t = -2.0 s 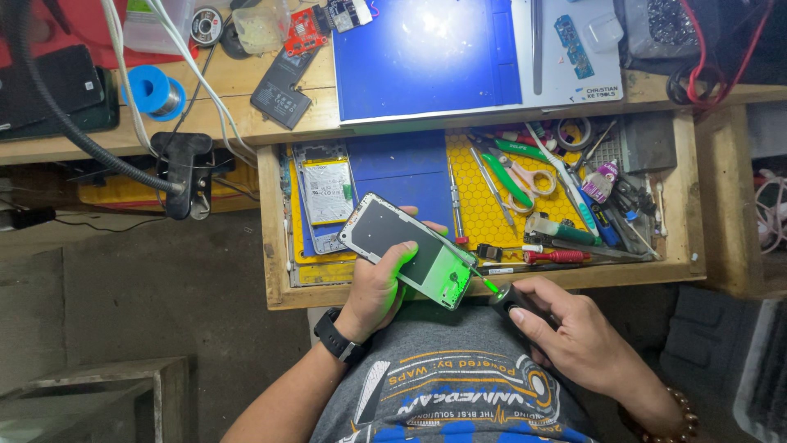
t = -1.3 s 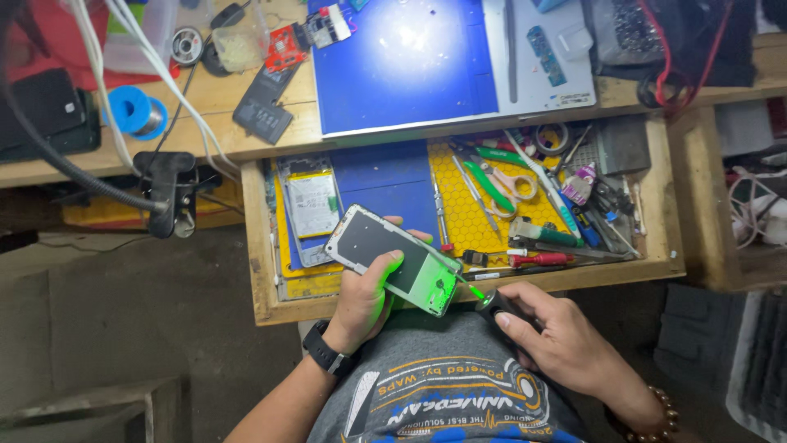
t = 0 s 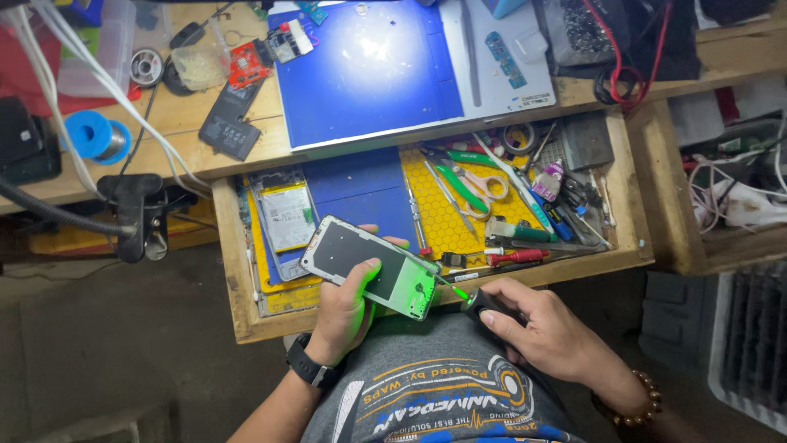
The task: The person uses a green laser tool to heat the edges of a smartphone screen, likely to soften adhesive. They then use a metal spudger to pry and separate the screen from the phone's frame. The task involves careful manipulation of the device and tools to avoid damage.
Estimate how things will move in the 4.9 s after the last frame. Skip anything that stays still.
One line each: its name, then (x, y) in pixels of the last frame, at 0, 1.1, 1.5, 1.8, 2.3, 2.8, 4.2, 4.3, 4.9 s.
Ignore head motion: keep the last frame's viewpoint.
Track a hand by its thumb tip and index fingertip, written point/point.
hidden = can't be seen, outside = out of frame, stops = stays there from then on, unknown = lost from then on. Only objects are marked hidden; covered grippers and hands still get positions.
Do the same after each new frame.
smartphone frame with black center: (370, 267) (342, 164) (338, 162) (335, 162) (335, 167) (335, 168) (341, 178) stops
black electric tool with green light: (499, 317) (461, 255) (459, 257) (454, 258) (450, 262) (448, 263) (449, 251) (447, 254) (442, 255)
left hand: (374, 262)/(373, 230) (345, 156)/(337, 126) (339, 152)/(325, 126) (335, 152)/(322, 126) (336, 158)/(324, 134) (335, 158)/(324, 133) (338, 165)/(354, 147) (336, 166)/(357, 149) (339, 170)/(360, 152)
right hand: (485, 318)/(477, 305) (449, 226)/(435, 224) (448, 226)/(430, 226) (447, 226)/(422, 226) (440, 231)/(420, 232) (437, 230)/(417, 230) (425, 247)/(427, 212) (424, 252)/(424, 220) (421, 254)/(419, 221)

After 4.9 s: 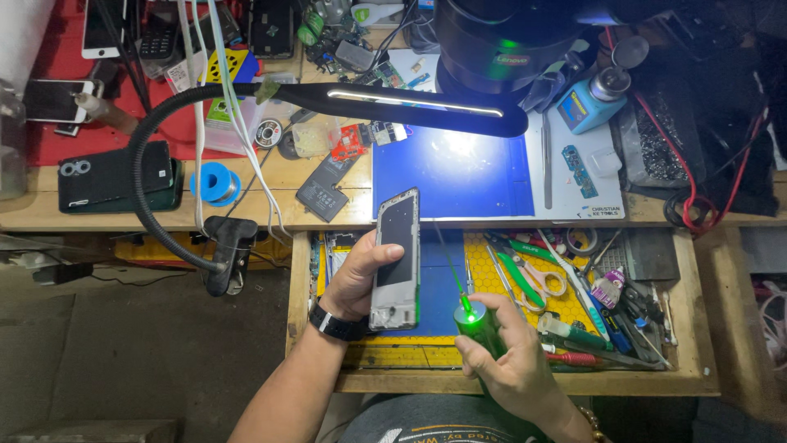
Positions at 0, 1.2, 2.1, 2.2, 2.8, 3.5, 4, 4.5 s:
smartphone frame with black center: (396, 258) (400, 253) (405, 263) (405, 264) (409, 261) (403, 260) (401, 247) (401, 239)
black electric tool with green light: (482, 342) (475, 317) (477, 326) (476, 328) stops
silver metal spudger: (499, 271) (499, 271) (499, 271) (499, 271) (499, 271) (511, 278) (532, 234) (500, 224)
left hand: (400, 248)/(420, 232) (406, 247)/(417, 235) (406, 245)/(422, 241) (406, 246)/(422, 242) (407, 242)/(427, 240) (383, 234)/(422, 234) (403, 255)/(417, 223) (411, 247)/(419, 224)
right hand: (463, 339)/(464, 305) (460, 317)/(491, 274) (460, 331)/(494, 282) (460, 334)/(494, 283) (527, 300)/(529, 294) (518, 299)/(525, 301) (497, 246)/(496, 235) (466, 232)/(463, 223)

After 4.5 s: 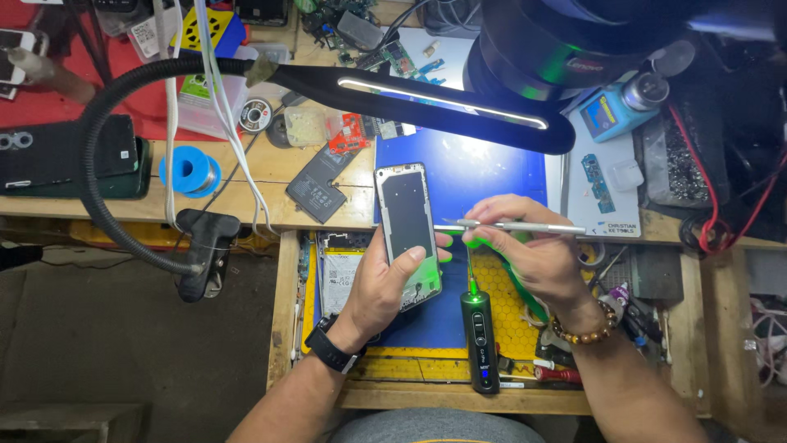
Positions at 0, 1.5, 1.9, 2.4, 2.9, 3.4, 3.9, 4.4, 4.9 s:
silver metal spudger: (519, 226) (510, 246) (510, 248) (519, 247) (522, 251) (528, 248) (510, 261) (496, 282) (493, 289)
left hand: (419, 247)/(427, 218) (402, 230)/(431, 227) (404, 231)/(431, 226) (404, 229)/(431, 224) (405, 228)/(431, 224) (400, 222)/(432, 221) (403, 232)/(429, 224) (403, 233)/(418, 221) (397, 233)/(420, 221)
right hand: (481, 233)/(479, 223) (473, 246)/(472, 236) (473, 246)/(472, 237) (474, 244)/(476, 235) (478, 249)/(480, 242) (478, 245)/(481, 238) (467, 245)/(470, 247) (459, 258)/(456, 239) (454, 256)/(456, 236)

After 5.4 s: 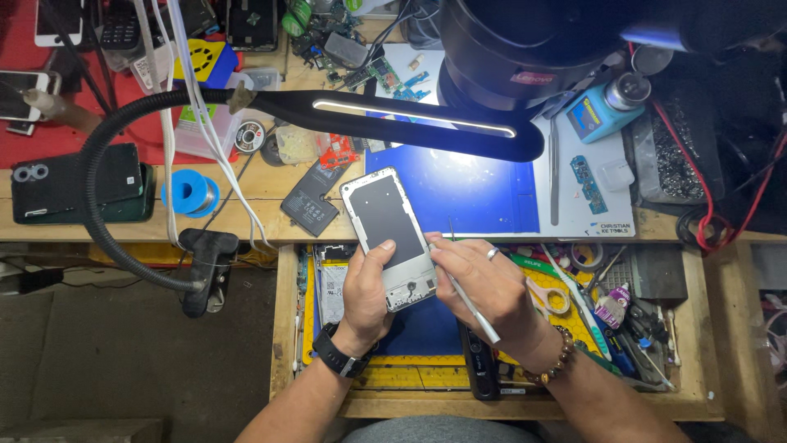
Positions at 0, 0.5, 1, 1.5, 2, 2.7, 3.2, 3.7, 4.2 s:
silver metal spudger: (469, 300) (470, 296) (469, 299) (467, 289) (462, 296) (463, 296) (489, 286) (482, 287) (473, 285)

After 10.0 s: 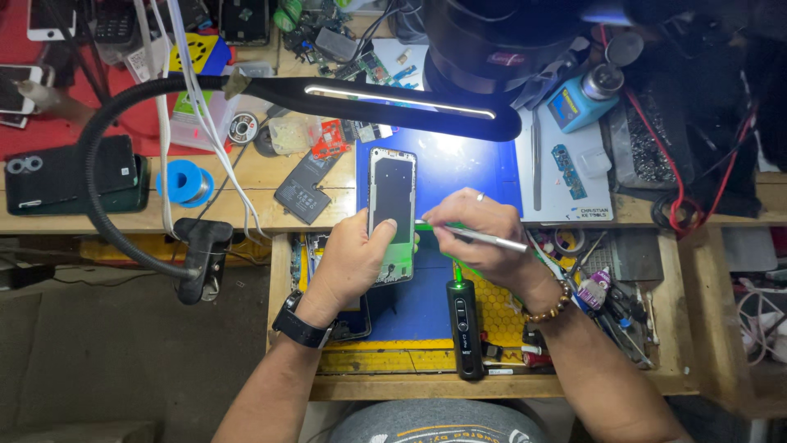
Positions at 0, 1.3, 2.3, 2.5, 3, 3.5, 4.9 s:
smartphone frame with black center: (392, 215) (371, 277) (391, 266) (386, 269) (386, 270) (392, 274) (394, 281)
black electric tool with green light: (464, 329) (462, 314) (493, 387) (490, 391) (487, 391) (484, 386) (470, 376)
silver metal spudger: (475, 235) (506, 328) stops
left hand: (392, 221)/(402, 225) (379, 281)/(400, 270) (348, 247)/(415, 242) (339, 251)/(407, 233) (345, 255)/(405, 231) (354, 260)/(413, 234) (355, 270)/(416, 237)
right hand: (438, 224)/(433, 217) (442, 320)/(469, 278) (487, 355)/(460, 341) (479, 363)/(461, 353) (476, 363)/(460, 348) (471, 359)/(455, 344) (463, 340)/(446, 336)

